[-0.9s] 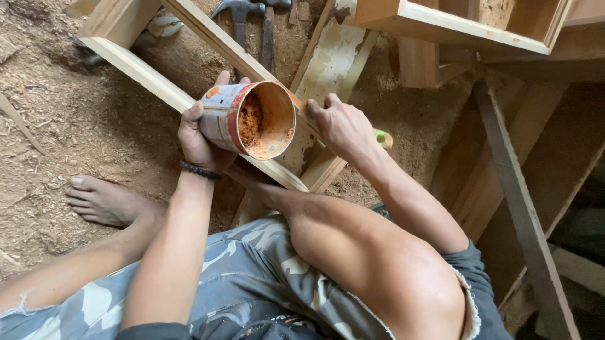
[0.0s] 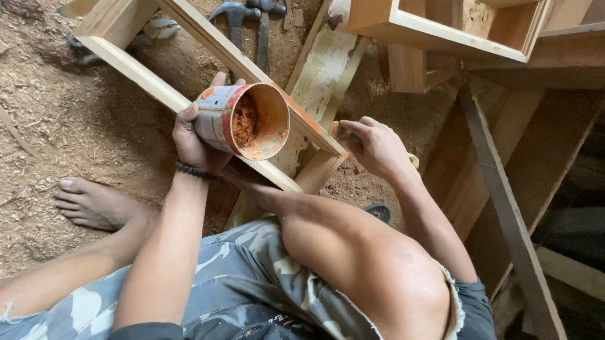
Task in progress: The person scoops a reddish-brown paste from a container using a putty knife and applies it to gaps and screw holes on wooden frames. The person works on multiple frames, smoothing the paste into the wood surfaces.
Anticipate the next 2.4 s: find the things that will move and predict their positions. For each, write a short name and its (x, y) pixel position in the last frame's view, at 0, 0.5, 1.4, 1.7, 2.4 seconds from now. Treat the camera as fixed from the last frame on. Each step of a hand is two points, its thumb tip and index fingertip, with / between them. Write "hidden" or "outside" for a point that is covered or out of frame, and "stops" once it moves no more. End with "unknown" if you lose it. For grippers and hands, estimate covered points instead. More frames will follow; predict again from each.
green-handled putty knife: (374, 146) (368, 117) (361, 102) (366, 104) (366, 144)
right hand: (350, 146)/(343, 129) (345, 135)/(345, 128) (340, 128)/(341, 127) (340, 129)/(345, 129) (339, 148)/(336, 139)

